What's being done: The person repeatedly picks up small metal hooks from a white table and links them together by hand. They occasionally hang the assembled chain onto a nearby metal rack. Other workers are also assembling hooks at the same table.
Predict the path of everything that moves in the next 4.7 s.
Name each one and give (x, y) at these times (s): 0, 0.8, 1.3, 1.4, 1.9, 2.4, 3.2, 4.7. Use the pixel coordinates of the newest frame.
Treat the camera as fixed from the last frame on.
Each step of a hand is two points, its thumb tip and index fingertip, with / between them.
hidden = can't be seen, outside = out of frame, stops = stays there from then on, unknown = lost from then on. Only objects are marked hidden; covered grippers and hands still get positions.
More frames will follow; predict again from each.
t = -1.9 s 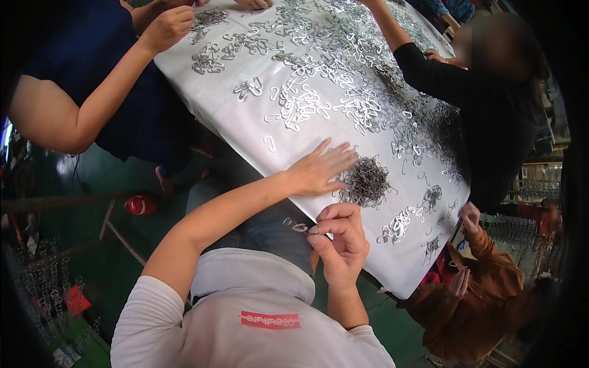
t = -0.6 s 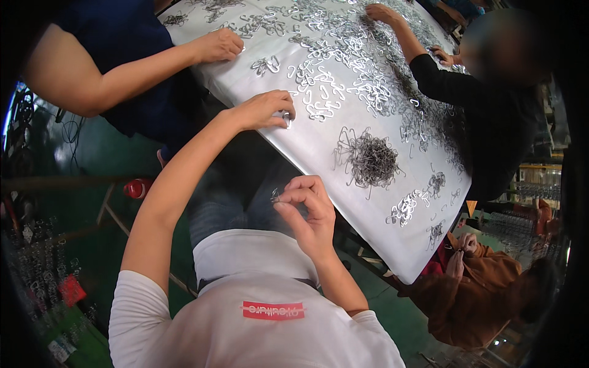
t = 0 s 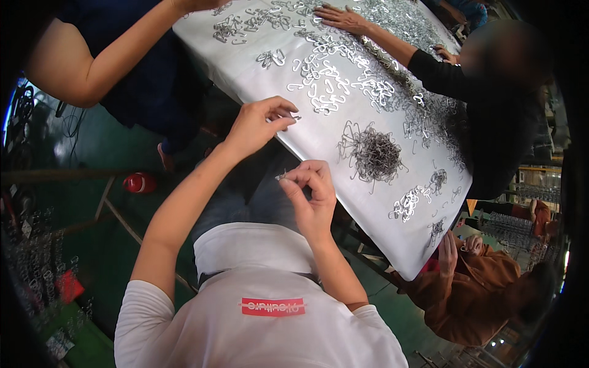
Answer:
chain of linked metal hooks: (280, 178) (281, 163) (280, 174) (284, 174) (298, 174) (300, 173) (302, 159) (295, 164)
thin wire hook: hidden hidden (336, 131) (330, 134) (302, 171) hidden hidden hidden
left hand: (291, 122)/(292, 114) (276, 168)/(278, 160) (275, 177)/(276, 170) (278, 178)/(279, 170) (289, 179)/(292, 170) (291, 91)/(291, 87) (293, 158)/(295, 152) (288, 168)/(290, 162)
right hand: (283, 181)/(287, 178) (346, 135)/(349, 136) (335, 130)/(334, 134) (329, 142)/(327, 144) (303, 173)/(305, 171) (309, 178)/(313, 177) (296, 171)/(300, 169) (366, 125)/(371, 127)

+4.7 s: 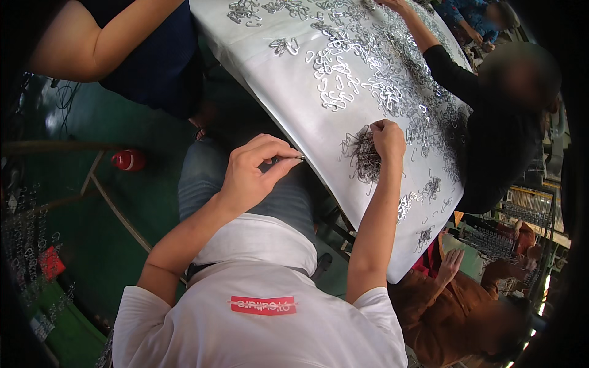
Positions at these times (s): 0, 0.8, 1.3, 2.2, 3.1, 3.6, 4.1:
chain of linked metal hooks: (301, 158) (307, 160) (311, 161) (305, 162) (306, 147) (297, 150) (307, 152)
thin wire hook: hidden hidden hidden hidden hidden (356, 111) (314, 159)
left hand: (293, 162)/(296, 155) (297, 162)/(303, 155) (299, 164)/(303, 156) (324, 74)/(324, 64) (298, 146)/(306, 136) (290, 151)/(296, 142) (297, 157)/(300, 147)
right hand: (370, 127)/(373, 129) (336, 143)/(335, 139) (320, 155)/(324, 153) (307, 168)/(313, 166) (345, 139)/(349, 133) (355, 113)/(359, 112) (325, 150)/(324, 147)

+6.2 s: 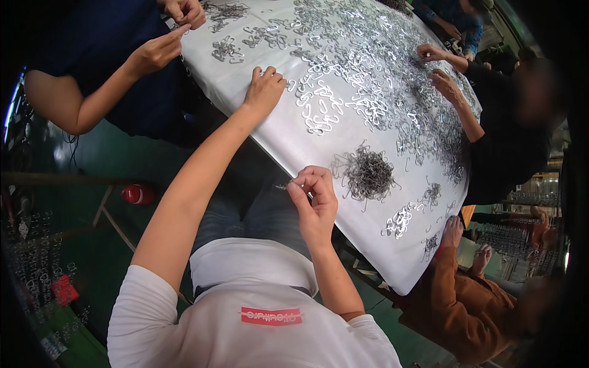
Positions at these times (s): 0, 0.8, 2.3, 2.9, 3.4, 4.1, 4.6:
chain of linked metal hooks: (282, 187) (286, 171) (261, 173) (268, 170) (276, 174) (272, 179) (273, 181)
thin wire hook: hidden hidden (327, 138) (281, 160) (278, 170) hidden hidden
flat silver hook: hidden hidden hidden hidden hidden (299, 93) (277, 142)
left hand: (280, 86)/(281, 82) (279, 167)/(283, 159) (255, 175)/(258, 168) (261, 177)/(262, 169) (265, 173)/(268, 165) (294, 101)/(297, 96) (270, 147)/(272, 139)
right hand: (289, 184)/(293, 182) (285, 177)/(290, 175) (337, 141)/(339, 139) (283, 170)/(281, 167) (280, 171)/(280, 167) (273, 184)/(275, 180) (282, 178)/(284, 176)

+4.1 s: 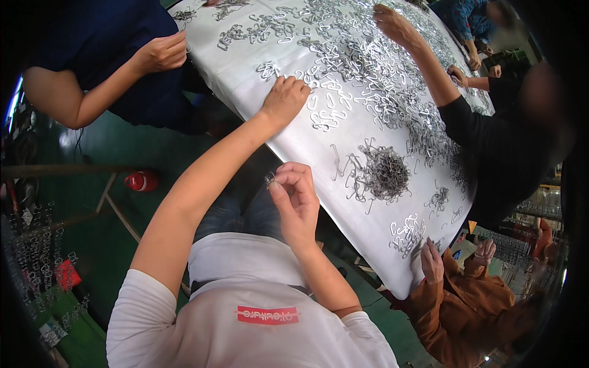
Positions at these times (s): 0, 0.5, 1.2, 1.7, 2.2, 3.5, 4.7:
chain of linked metal hooks: (271, 180) (272, 182) (262, 166) (265, 170) (274, 179) (274, 185) (255, 163)
flat silver hook: (306, 87) (278, 141) (262, 165) hidden hidden hidden hidden
flat silver hook: hidden hidden hidden hidden hidden (293, 123) (255, 162)
left hand: (301, 96)/(304, 90) (270, 147)/(273, 137) (254, 170)/(253, 164) (257, 174)/(256, 167) (266, 184)/(265, 176) (287, 125)/(287, 118) (249, 165)/(245, 159)
right hand: (271, 186)/(274, 181) (282, 180)/(284, 178) (344, 149)/(351, 151) (353, 143)/(355, 145) (291, 176)/(290, 173) (282, 188)/(286, 185) (343, 156)/(348, 155)

